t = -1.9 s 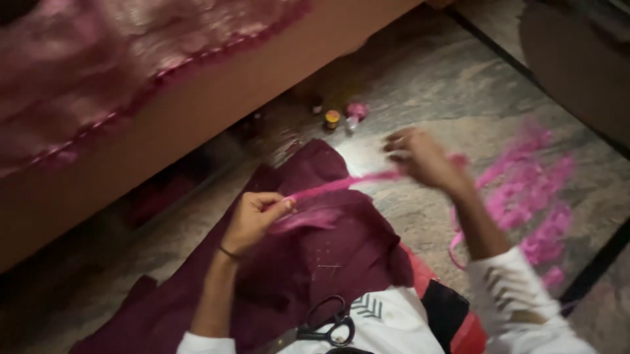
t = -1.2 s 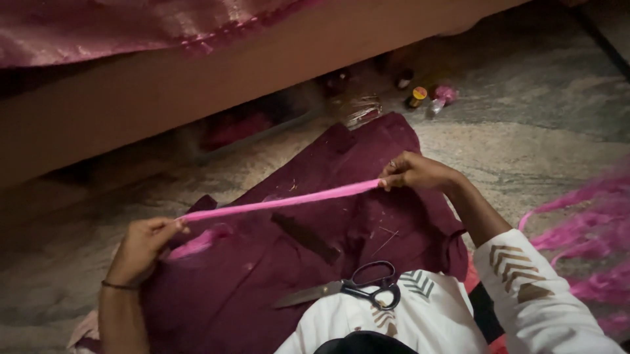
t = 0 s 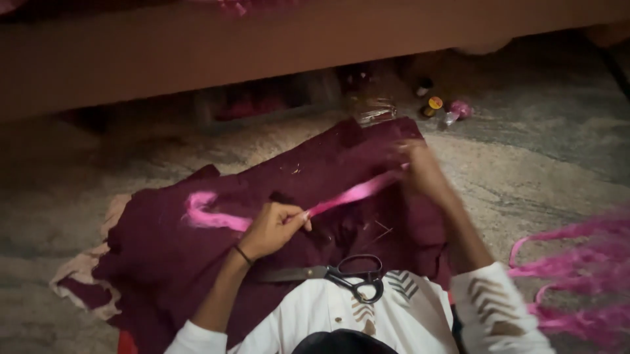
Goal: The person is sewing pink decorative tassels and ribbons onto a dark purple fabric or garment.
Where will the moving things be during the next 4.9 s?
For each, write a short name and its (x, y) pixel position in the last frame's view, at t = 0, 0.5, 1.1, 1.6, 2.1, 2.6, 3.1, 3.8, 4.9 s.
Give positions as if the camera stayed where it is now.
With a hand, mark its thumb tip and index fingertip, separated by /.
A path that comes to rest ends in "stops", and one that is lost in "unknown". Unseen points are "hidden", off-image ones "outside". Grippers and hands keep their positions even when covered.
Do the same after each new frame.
long pink silk thread bundle: (325, 206) (303, 227) (329, 204) (242, 197) (246, 213) (282, 170) (272, 118) (258, 127) (266, 151)
left hand: (307, 214)/(308, 224) (300, 251)/(309, 230) (267, 150)/(278, 140) (125, 171)/(137, 164) (312, 201)/(321, 186) (262, 122)/(311, 122) (258, 57)/(315, 72) (244, 51)/(286, 38) (197, 39)/(234, 26)
right hand: (387, 168)/(378, 153) (338, 202)/(335, 202) (319, 181)/(308, 158) (341, 206)/(338, 213) (329, 164)/(327, 173) (318, 129)/(315, 113) (283, 114)/(277, 104) (293, 104)/(290, 102) (362, 247)/(334, 245)

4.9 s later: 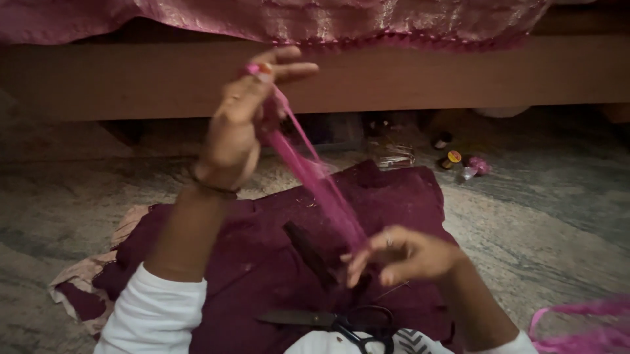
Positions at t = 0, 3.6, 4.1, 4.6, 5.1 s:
long pink silk thread bundle: (305, 172) hidden (348, 230) (342, 225) (368, 235)
dark comb: (309, 254) (309, 254) (309, 254) (309, 254) (333, 264)
right hand: (385, 275)/(356, 271) outside (362, 222)/(355, 198) (432, 241)/(427, 241) (326, 274)/(326, 254)

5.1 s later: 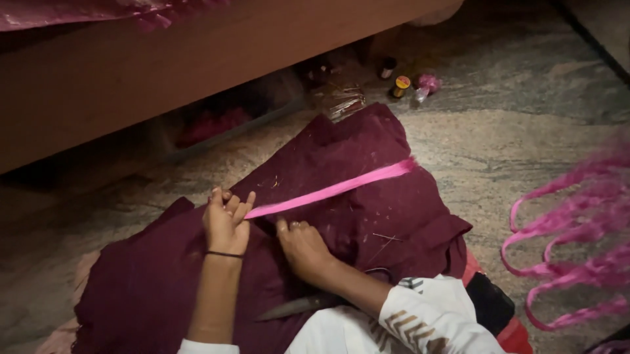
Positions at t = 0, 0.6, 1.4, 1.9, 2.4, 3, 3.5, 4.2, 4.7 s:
dark comb: (291, 237) (361, 176) (415, 135) (406, 150) (394, 159) (402, 159) (373, 182) (384, 157) (375, 171)
left hand: (215, 188)/(226, 199) (224, 215)/(235, 228) (250, 223)/(264, 238) (249, 229)/(261, 244) (253, 227)/(260, 243) (254, 226)/(260, 242) (255, 224)/(260, 238) (254, 225)/(260, 236) (250, 224)/(262, 241)
right hand: (292, 249)/(285, 229) (380, 196)/(369, 176) (429, 173)/(419, 151) (421, 165)/(410, 146) (412, 170)/(404, 150) (424, 169)/(410, 148) (405, 191)/(382, 179) (414, 184)/(396, 163) (407, 193)/(381, 172)

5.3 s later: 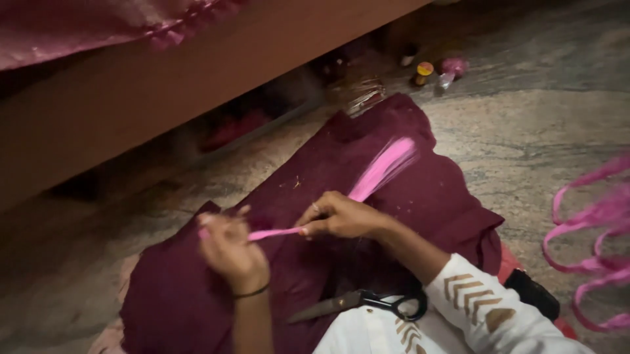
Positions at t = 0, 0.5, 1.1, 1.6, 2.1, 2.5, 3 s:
long pink silk thread bundle: (293, 231) (200, 302) (235, 273) (231, 291) (218, 296) (198, 310) (169, 333)
dark comb: (359, 213) (333, 249) stops
right hand: (303, 234)/(297, 229) (321, 223)/(319, 223) (300, 227)/(298, 223) (351, 224)/(347, 220) (400, 232)/(388, 230) (375, 239)/(373, 234) (299, 203)/(292, 195)

